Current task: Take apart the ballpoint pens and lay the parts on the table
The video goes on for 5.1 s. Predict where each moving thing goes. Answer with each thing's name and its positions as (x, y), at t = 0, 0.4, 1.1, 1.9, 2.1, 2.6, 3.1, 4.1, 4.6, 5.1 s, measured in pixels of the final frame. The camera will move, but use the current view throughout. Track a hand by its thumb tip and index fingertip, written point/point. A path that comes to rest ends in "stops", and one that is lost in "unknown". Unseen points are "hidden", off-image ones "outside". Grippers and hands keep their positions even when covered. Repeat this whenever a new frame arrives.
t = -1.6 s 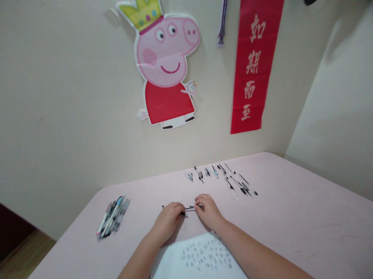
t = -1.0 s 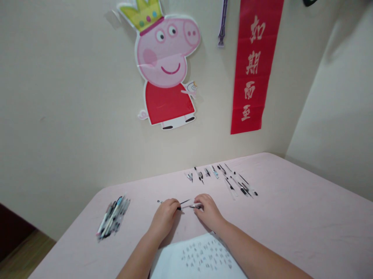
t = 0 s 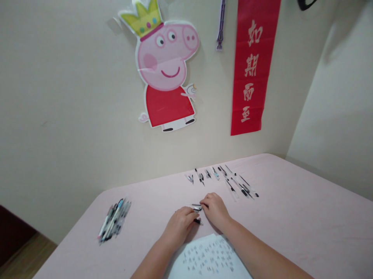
clear pen with black grip: (194, 219) (192, 218) (186, 214) (183, 195) (180, 186) hidden hidden (181, 181) stops
thin black ink refill: (197, 205) (195, 206) (190, 211) hidden hidden hidden hidden hidden hidden hidden
left hand: (192, 221)/(200, 218) (180, 215)/(186, 218) (180, 214)/(185, 212) (188, 222)/(188, 227) (189, 224)/(188, 227) (188, 224)/(190, 226) (187, 224)/(188, 227) (187, 223)/(187, 227) (168, 209)/(169, 212) (126, 211)/(127, 209)
right hand: (202, 204)/(199, 206) (201, 207)/(197, 209) (190, 219)/(189, 206) (189, 200)/(186, 198) (184, 192)/(183, 191) unknown

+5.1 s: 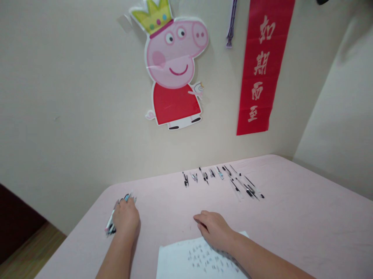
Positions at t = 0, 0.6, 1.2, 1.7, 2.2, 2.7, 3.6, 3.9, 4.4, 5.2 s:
gray translucent pen: hidden (133, 200) (150, 201) (194, 207) (195, 212) stops
left hand: (132, 205)/(132, 204) (129, 206)/(131, 205) (145, 205)/(148, 203) (185, 213)/(190, 210) (189, 216)/(190, 216) stops
right hand: (201, 225)/(196, 225) (201, 224)/(196, 225) (201, 225)/(196, 225) (200, 208)/(200, 209) (199, 211)/(202, 216) (200, 211)/(203, 220) (201, 213)/(202, 217) (200, 212)/(200, 214) (201, 215)/(200, 213) (201, 211)/(201, 216)

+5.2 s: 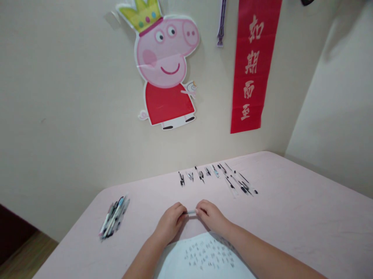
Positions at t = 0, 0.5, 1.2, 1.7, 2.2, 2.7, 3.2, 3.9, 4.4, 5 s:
gray translucent pen: (191, 212) (191, 211) (193, 207) (196, 204) (198, 205) (199, 205) (199, 205) (199, 205) (197, 202) (197, 202)
thin black ink refill: hidden hidden (186, 209) (184, 206) (180, 207) (181, 207) (178, 207) (183, 210) (187, 210) (190, 214)
left hand: (184, 215)/(188, 217) (184, 215)/(187, 217) (182, 212)/(186, 214) (177, 210)/(181, 211) (172, 209)/(176, 212) (171, 210)/(176, 213) (167, 210)/(174, 211) (171, 213)/(178, 215) (175, 211)/(184, 211) (180, 215)/(189, 211)
right hand: (197, 210)/(196, 215) (199, 213)/(196, 211) (198, 210)/(197, 209) (201, 205)/(200, 206) (204, 203)/(203, 205) (206, 206)/(201, 203) (206, 207)/(199, 203) (206, 206)/(200, 205) (199, 210)/(197, 211) (193, 214)/(190, 214)

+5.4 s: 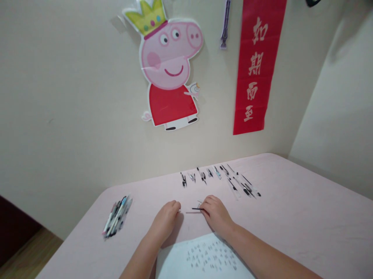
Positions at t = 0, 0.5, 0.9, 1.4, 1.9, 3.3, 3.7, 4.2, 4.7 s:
gray translucent pen: (199, 203) (199, 203) (199, 203) (199, 203) (199, 203) (199, 203) (199, 203) (204, 204) (216, 194)
thin black ink refill: (196, 208) (197, 210) (197, 210) (197, 210) (197, 208) (206, 204) (206, 204) (208, 203) hidden
clear pen barrel section: hidden (185, 214) (185, 214) (186, 212) (185, 212) (176, 219) (188, 216) (202, 207) (215, 195)
left hand: (175, 213)/(180, 215) (180, 213)/(181, 216) (180, 214)/(184, 214) (180, 213)/(186, 210) (179, 213)/(185, 212) (171, 220)/(177, 217) (182, 216)/(189, 215) (198, 208)/(205, 207) (213, 197)/(218, 199)
right hand: (201, 209)/(198, 211) (203, 210)/(199, 212) (203, 210)/(199, 212) (202, 210)/(199, 212) (202, 210)/(199, 211) (206, 206)/(204, 206) (206, 207)/(205, 206) (208, 206)/(207, 206) (219, 196)/(219, 196)

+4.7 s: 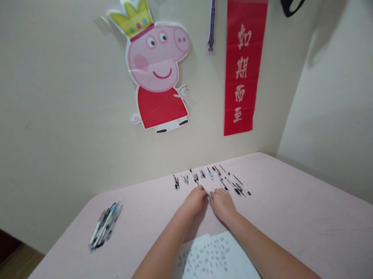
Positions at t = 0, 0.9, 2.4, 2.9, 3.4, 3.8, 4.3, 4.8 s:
gray translucent pen: (208, 196) (215, 190) stops
clear pen barrel section: (207, 197) (214, 191) hidden hidden hidden hidden hidden hidden
left hand: (205, 199)/(210, 200) (211, 191)/(216, 192) (175, 230)/(179, 234) (174, 231)/(179, 234) (174, 232)/(179, 232) (172, 228)/(176, 232) (118, 220)/(120, 216) (103, 227)/(103, 226)
right hand: (211, 197)/(211, 197) (218, 190)/(218, 192) (208, 201)/(205, 194) (213, 198)/(210, 193) (197, 217)/(194, 220) (194, 223)/(188, 223) stops

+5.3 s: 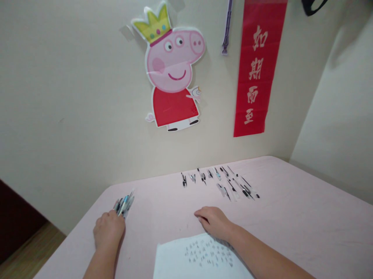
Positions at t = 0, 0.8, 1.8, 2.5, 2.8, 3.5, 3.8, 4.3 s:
white pen with blue end: (122, 208) (133, 198) (191, 214) (189, 221) (190, 220) (189, 221) (186, 218) (189, 218)
light blue pen cap: (126, 198) (137, 188) (198, 210) (193, 221) (193, 220) (194, 220) (196, 213) (199, 212)
left hand: (119, 214)/(114, 218) (129, 205)/(128, 210) (177, 221)/(181, 217) (190, 223)/(191, 228) (189, 222)/(192, 227) (191, 222)/(190, 228) (187, 222)/(188, 221) (185, 222)/(189, 224)
right hand: (201, 218)/(194, 216) (201, 218)/(194, 216) (199, 210)/(198, 208) (198, 222)/(193, 220) (197, 221)/(194, 220) (197, 222)/(194, 222) (199, 214)/(197, 214) (199, 216)/(194, 211)

